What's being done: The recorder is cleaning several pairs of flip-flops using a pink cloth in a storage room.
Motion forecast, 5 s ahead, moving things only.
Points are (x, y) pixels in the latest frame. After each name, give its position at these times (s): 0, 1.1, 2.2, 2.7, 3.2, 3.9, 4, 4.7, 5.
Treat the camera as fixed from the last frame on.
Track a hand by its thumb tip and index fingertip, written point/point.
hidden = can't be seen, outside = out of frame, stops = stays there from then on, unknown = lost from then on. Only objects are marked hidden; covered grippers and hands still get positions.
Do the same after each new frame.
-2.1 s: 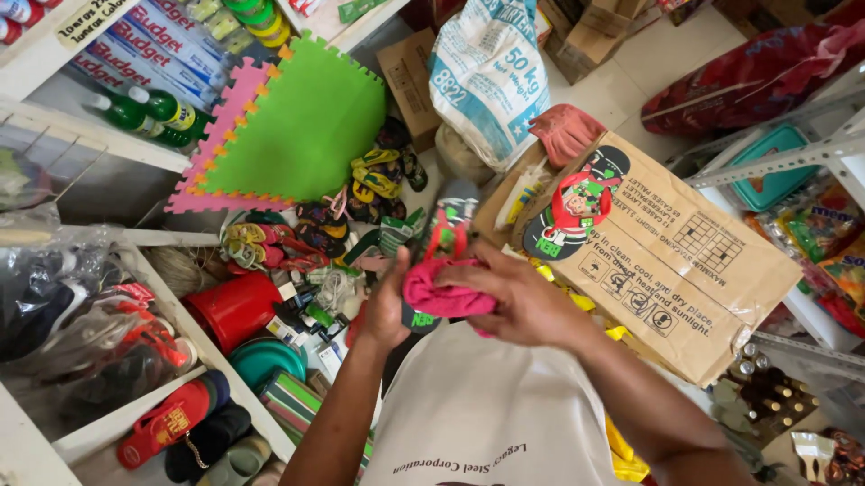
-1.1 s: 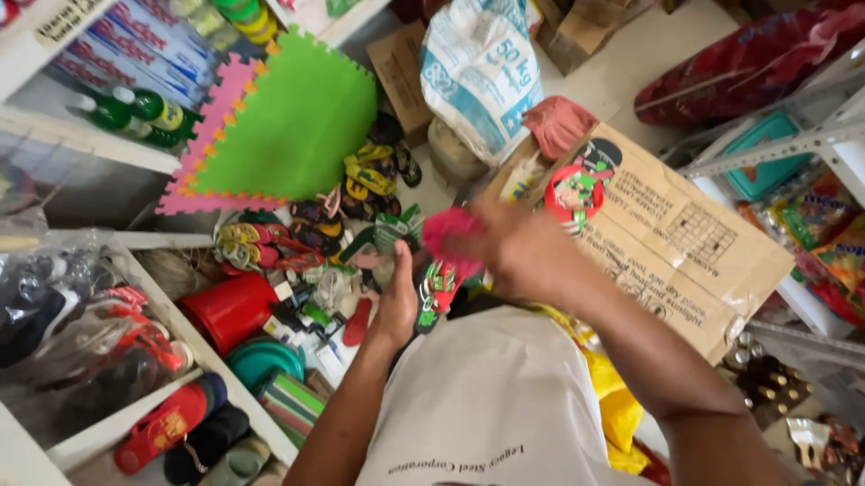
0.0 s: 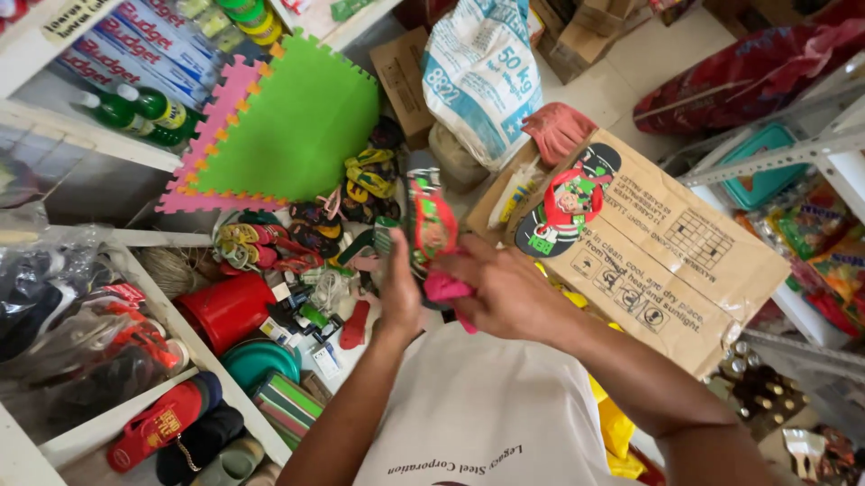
black cartoon flip-flop with red straps: (431, 236) (440, 236) (448, 255) (418, 247) (383, 219) (419, 252) (427, 256) (379, 237) (368, 251)
pink cloth: (450, 289) (454, 284) (504, 184) (468, 249) (451, 339) (444, 222) (476, 172) (432, 285) (442, 269)
left hand: (391, 236)/(436, 232) (398, 246)/(428, 230) (443, 286)/(446, 244) (379, 248)/(424, 236) (354, 231)/(401, 206) (433, 267)/(426, 236) (448, 270)/(428, 231) (407, 248)/(386, 223) (407, 243)/(378, 216)
right hand: (459, 303)/(435, 272) (463, 307)/(441, 269) (505, 206)/(498, 175) (480, 268)/(466, 223) (464, 353)/(429, 328) (465, 257)/(446, 216) (488, 214)/(457, 176) (452, 309)/(420, 274) (454, 299)/(444, 267)

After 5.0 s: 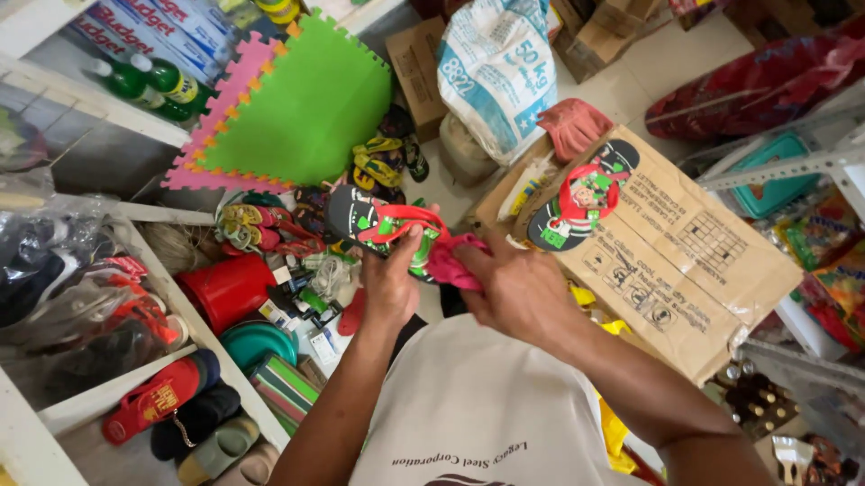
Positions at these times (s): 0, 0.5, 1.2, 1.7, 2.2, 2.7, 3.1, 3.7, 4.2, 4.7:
black cartoon flip-flop with red straps: (395, 235) (396, 231) (427, 231) (465, 255) (453, 249) (528, 261) (647, 239) stops
black cartoon flip-flop with red straps: (585, 196) (585, 196) (585, 196) (585, 196) (585, 196) (585, 196) (600, 195) (508, 221) (454, 226) (492, 221)
pink cloth: (456, 261) (454, 292) (469, 265) (500, 215) (482, 264) (715, 227) (721, 279) (607, 205) (502, 222) (589, 170)
left hand: (423, 232)/(395, 203) (410, 248)/(397, 226) (462, 241)/(422, 213) (471, 255)/(460, 221) (449, 236)/(456, 212) (538, 283)/(536, 227) (583, 226)/(557, 164) (473, 213)/(475, 205) (459, 247)/(458, 211) (454, 250)/(451, 216)
right hand: (466, 292)/(458, 259) (466, 320)/(441, 288) (470, 293)/(463, 291) (522, 250)/(498, 217) (496, 291)/(470, 267) (720, 251)/(729, 210) (707, 289)/(729, 263) (610, 214)/(612, 193) (496, 235)/(494, 207) (597, 181)/(588, 159)

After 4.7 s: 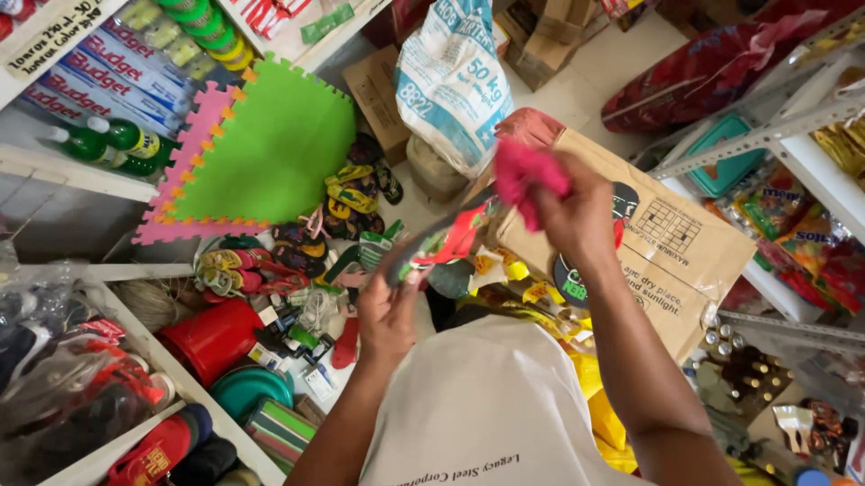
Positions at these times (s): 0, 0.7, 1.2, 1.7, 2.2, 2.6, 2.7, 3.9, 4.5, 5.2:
black cartoon flip-flop with red straps: (446, 238) (414, 237) (407, 247) (398, 268) (427, 289) (424, 285) (425, 299) (412, 239) (422, 280) (435, 275)
pink cloth: (527, 177) (492, 209) (452, 237) (465, 246) (426, 235) (420, 219) (401, 277) (406, 311) (404, 259) (456, 215)
left hand: (414, 271)/(406, 239) (378, 271)/(364, 241) (443, 309)/(375, 200) (370, 241)/(409, 243) (451, 301)/(434, 256) (448, 309)/(424, 244) (445, 305)/(431, 248) (376, 231)/(415, 225) (389, 240)/(424, 237) (404, 254)/(446, 252)
right hand: (537, 186)/(524, 167) (489, 217)/(493, 206) (446, 230)/(448, 207) (488, 242)/(471, 215) (473, 240)/(428, 221) (462, 258)/(423, 229) (444, 292)/(401, 269) (430, 314)/(421, 285) (432, 267)/(434, 255) (468, 208)/(479, 180)

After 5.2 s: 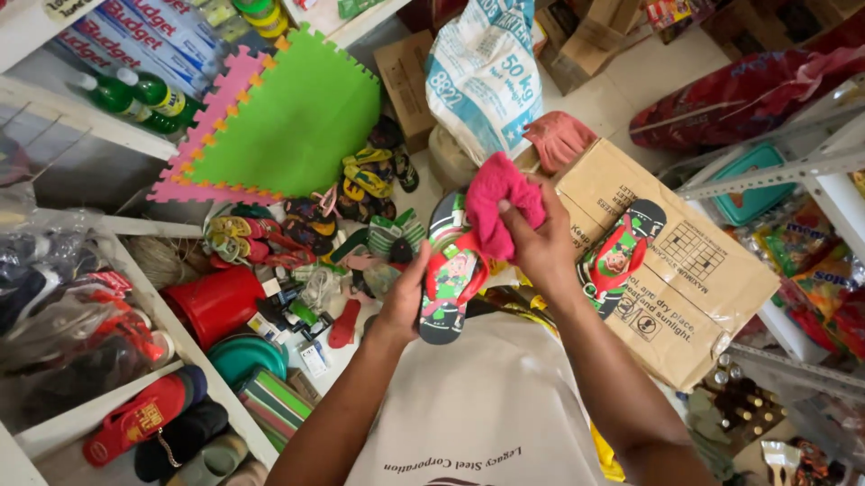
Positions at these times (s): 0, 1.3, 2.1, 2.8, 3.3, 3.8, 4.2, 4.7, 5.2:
black cartoon flip-flop with red straps: (618, 258) (618, 258) (579, 258) (407, 286) (412, 282) (398, 296) (389, 305) (395, 303) (356, 330)
black cartoon flip-flop with red straps: (450, 269) (424, 241) (402, 267) (408, 280) (396, 280) (399, 293) (396, 315) (392, 310) (386, 318)
pink cloth: (501, 203) (655, 252) (681, 294) stops
left hand: (421, 245)/(461, 248) (396, 212)/(431, 220) (386, 266)/(390, 229) (387, 287)/(410, 244) (388, 283)/(381, 238) (385, 288)/(387, 288) (376, 292)/(378, 300) (376, 290)/(375, 305) (384, 307)/(329, 258)
right hand: (493, 206)/(507, 179) (648, 265)/(660, 232) (621, 265)/(587, 219) (422, 317)/(429, 282) (421, 309)/(419, 271) (430, 311)/(412, 265) (421, 326)/(397, 272) (426, 331)/(408, 285) (418, 336)/(411, 299)

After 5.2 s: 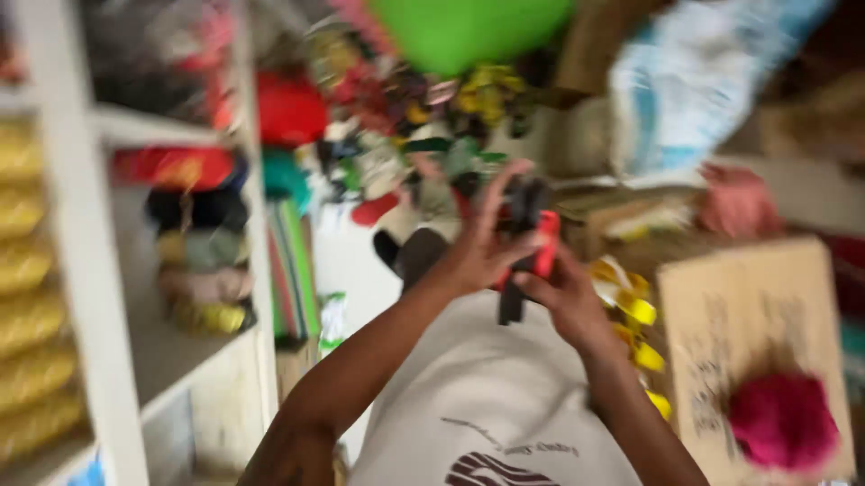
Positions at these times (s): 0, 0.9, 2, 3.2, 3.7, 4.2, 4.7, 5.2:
black cartoon flip-flop with red straps: (531, 247) (479, 259) (223, 227) (206, 265) (196, 271) (189, 265) (163, 296) (163, 296)
black cartoon flip-flop with red straps: (512, 250) (478, 259) (219, 238) (203, 276) (191, 283) (186, 276) (157, 307) (157, 307)
left hand: (544, 242)/(520, 161) (462, 250)/(439, 199) (248, 238)/(225, 248) (220, 264)/(179, 257) (222, 258)/(152, 260) (179, 250)/(151, 248) (273, 284)/(241, 268) (428, 297)/(388, 286)
right hand: (518, 283)/(527, 246) (481, 322)/(479, 298) (485, 251)/(483, 258) (476, 245)/(476, 252) (487, 252)/(486, 258) (499, 257)/(499, 263) (497, 295)/(501, 296) (511, 305)/(514, 306)

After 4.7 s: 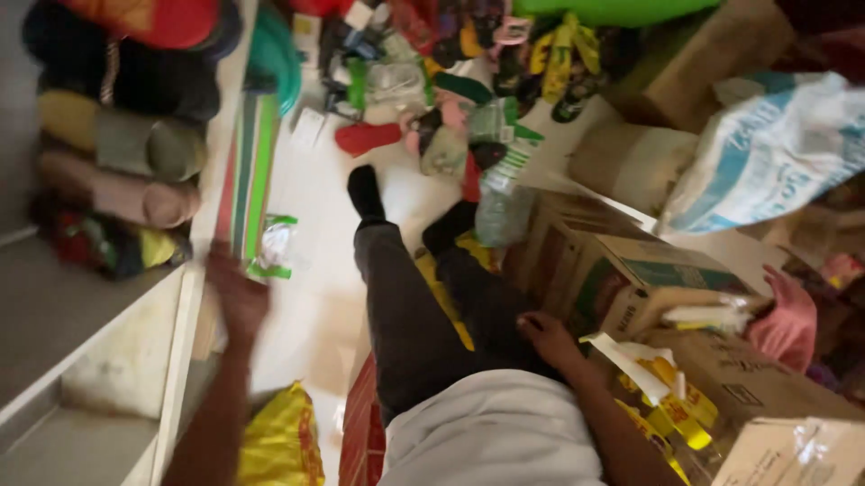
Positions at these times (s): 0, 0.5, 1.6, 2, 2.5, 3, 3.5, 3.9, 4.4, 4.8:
pink cloth: hidden hidden hidden hidden hidden hidden (738, 469) (738, 469) (739, 458) (746, 400)
red polka-dot flip-flop: (369, 138) (369, 138) (369, 138) (369, 138) (382, 141) (445, 171) (555, 227) (647, 320) (697, 352) (710, 345)
red polka-dot flip-flop: (472, 175) (472, 175) (472, 175) (464, 101) (461, 114) (514, 132) (690, 266) outside (792, 423) (792, 423)
left hand: (265, 265)/(226, 239) (439, 304)/(392, 277) (446, 232)/(433, 220) (400, 182)/(390, 156) (386, 157)/(370, 139) (423, 175)/(438, 180) (526, 212)/(545, 233) (619, 315)/(623, 318) (689, 320)/(684, 338) (690, 316)/(691, 323)
right hand: (518, 319)/(518, 318) (527, 330)/(525, 328) (464, 193)/(463, 199) (463, 176)/(474, 171) (436, 183)/(444, 176) (464, 212)/(485, 204) (569, 281)/(588, 268) (687, 394)/(751, 411) (731, 450)/(767, 456) (752, 410)/(798, 404)

